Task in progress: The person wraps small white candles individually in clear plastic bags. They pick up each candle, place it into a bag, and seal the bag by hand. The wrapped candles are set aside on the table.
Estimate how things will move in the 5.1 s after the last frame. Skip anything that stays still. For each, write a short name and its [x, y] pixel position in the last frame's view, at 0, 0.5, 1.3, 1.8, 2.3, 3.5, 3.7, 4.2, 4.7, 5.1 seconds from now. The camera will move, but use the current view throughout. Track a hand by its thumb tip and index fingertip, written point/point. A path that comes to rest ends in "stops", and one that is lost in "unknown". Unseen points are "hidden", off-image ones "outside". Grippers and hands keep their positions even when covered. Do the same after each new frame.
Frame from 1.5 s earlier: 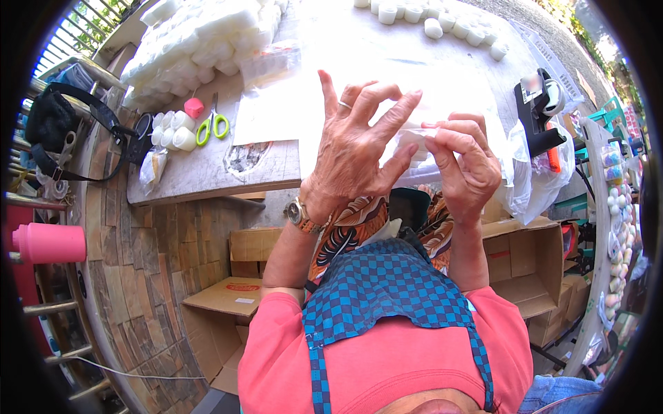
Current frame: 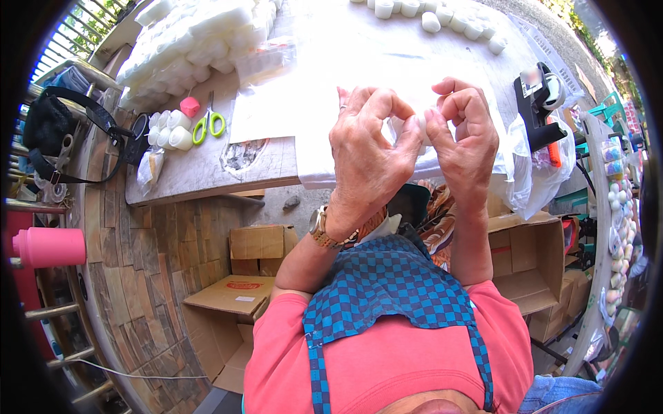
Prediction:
clear plastic bag of white candles: [412, 132] [418, 125] [422, 120] [420, 117] [418, 120] [407, 110] [407, 111] [384, 122] stops
left hand: [410, 119]/[404, 117] [415, 112]/[410, 101] [416, 117]/[421, 86] [418, 115]/[416, 77] [423, 118]/[416, 78] [415, 102]/[400, 75] [409, 112]/[395, 75] [381, 114]/[377, 74] [382, 108]/[374, 74] [380, 107]/[369, 74]
right hand: [426, 112]/[444, 117] [435, 97]/[445, 95] [423, 72]/[418, 74] [425, 82]/[420, 79] [431, 85]/[428, 82] [411, 124]/[410, 74] [409, 123]/[410, 75] [497, 103]/[503, 74] [555, 109]/[557, 107] [573, 158]/[576, 140]

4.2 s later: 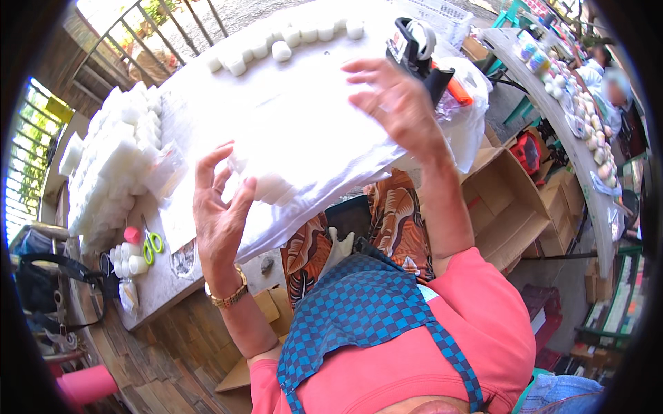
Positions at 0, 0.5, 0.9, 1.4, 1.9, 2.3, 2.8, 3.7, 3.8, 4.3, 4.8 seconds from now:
clear plastic bag of white candles: [261, 183] [271, 180] [269, 180] [267, 179] [272, 178] [272, 172] [288, 187] [293, 190] [288, 189] [266, 178] [280, 167]
strip of clear tape: hidden hidden [466, 80] [448, 115] [465, 121] [386, 123] [273, 128] [334, 162] [334, 169] hidden hidden
left hand: [254, 178]/[235, 145] [255, 172]/[236, 145] [253, 172]/[233, 147] [253, 171]/[232, 144] [261, 166]/[236, 139] [285, 165]/[249, 142] [314, 185]/[275, 165] [314, 189]/[268, 169] [308, 188]/[259, 166] [285, 179]/[238, 156] [300, 173]/[241, 143]
right hand: [349, 101]/[347, 66] [440, 53]/[443, 49] [479, 89]/[475, 69] [459, 127]/[449, 99] [467, 134]/[460, 110] [397, 123]/[363, 115] [271, 123]/[258, 133] [334, 165]/[317, 145] [332, 174]/[327, 141] [312, 191]/[320, 170] [301, 172]/[316, 170]

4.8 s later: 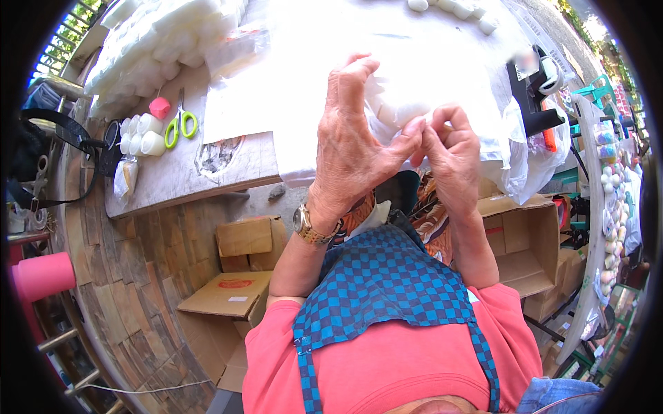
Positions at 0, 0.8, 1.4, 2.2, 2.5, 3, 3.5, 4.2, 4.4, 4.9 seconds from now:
clear plastic bag of white candles: [396, 107] [411, 111] [410, 102] [412, 106] [413, 102] [412, 106] [407, 116] [407, 106] [404, 106] [402, 114]
left hand: [415, 124]/[378, 59] [414, 133]/[386, 49] [441, 114]/[412, 27] [407, 101]/[405, 45] [397, 73]/[410, 50] [395, 59]/[393, 55] [416, 136]/[415, 92] [402, 130]/[407, 75] [409, 128]/[409, 62] [411, 116]/[410, 68]
right hand: [411, 123]/[424, 129] [431, 132]/[452, 92] [409, 127]/[424, 114] [442, 131]/[455, 125] [439, 132]/[448, 128] [443, 138]/[445, 139] [438, 134]/[447, 132] [427, 118]/[425, 92] [422, 116]/[423, 99] [420, 104]/[426, 92]

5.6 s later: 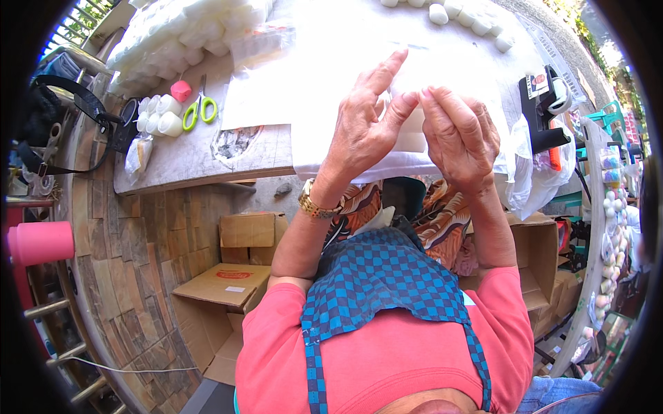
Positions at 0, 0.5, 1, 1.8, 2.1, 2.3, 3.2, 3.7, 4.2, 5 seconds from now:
left hand: [417, 99]/[402, 52] [425, 100]/[401, 53] [408, 109]/[399, 55] [404, 102]/[401, 53] [407, 100]/[410, 55] [403, 97]/[402, 57] [420, 105]/[406, 67] [421, 113]/[405, 73] [430, 116]/[408, 76] [404, 89]/[415, 82]
right hand: [425, 112]/[425, 94] [433, 122]/[428, 102] [574, 135]/[572, 128] [562, 141]/[566, 133] [547, 144]/[559, 136] [550, 146]/[560, 135] [433, 111]/[453, 77] [431, 112]/[449, 86] [428, 118]/[449, 100] [412, 132]/[432, 140]

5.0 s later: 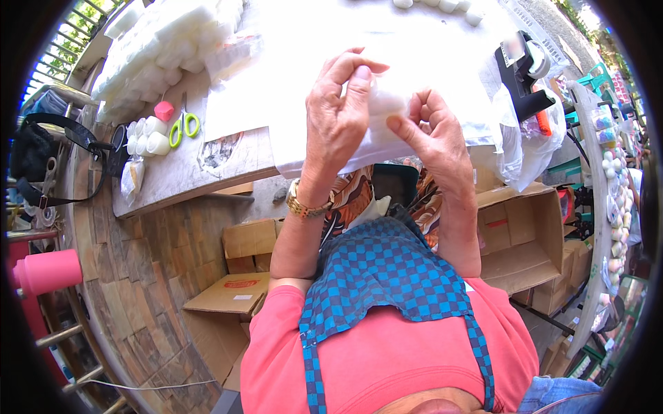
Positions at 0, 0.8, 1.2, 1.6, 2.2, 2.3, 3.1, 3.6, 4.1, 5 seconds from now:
clear plastic bag of white candles: [383, 107] [383, 111] [393, 125] [376, 126] [368, 105] [368, 105] [371, 109] [365, 108] [363, 109] [354, 113]
left hand: [368, 73]/[379, 65] [371, 131]/[362, 62] [407, 146]/[374, 80] [388, 139]/[368, 72] [383, 128]/[366, 64] [386, 125]/[369, 65] [385, 122]/[371, 73] [378, 121]/[370, 69] [373, 116]/[368, 66] [370, 105]/[352, 62]
right hand: [384, 114]/[407, 120] [383, 140]/[411, 94] [370, 152]/[415, 111] [403, 143]/[408, 98] [393, 118]/[395, 89] [397, 116]/[405, 95] [393, 114]/[383, 81] [386, 103]/[386, 88] [384, 99]/[386, 88] [385, 114]/[373, 90]

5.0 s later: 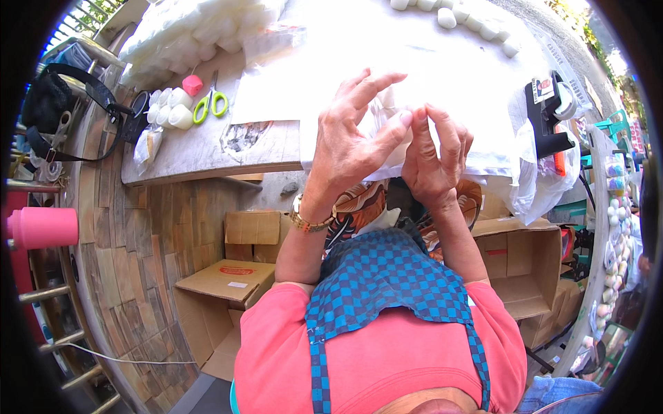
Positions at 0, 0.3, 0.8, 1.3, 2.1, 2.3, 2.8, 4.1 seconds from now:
clear plastic bag of white candles: [392, 124] [388, 131] [396, 107] [391, 103] [405, 106] [406, 103] [409, 105] [372, 95]
strip of clear tape: hidden hidden [562, 124] [562, 143] hidden hidden hidden hidden
left hand: [410, 120]/[399, 75] [387, 115]/[374, 76] [385, 90]/[376, 55] [380, 82]/[376, 53] [413, 101]/[396, 56] [420, 104]/[397, 61] [427, 104]/[418, 75] [361, 81]/[339, 49]
right hand: [419, 130]/[415, 106] [505, 135]/[507, 118] [566, 128]/[567, 122] [564, 152]/[570, 144] [477, 120]/[477, 101] [446, 96]/[457, 57] [436, 100]/[445, 71] [387, 124]/[392, 80]

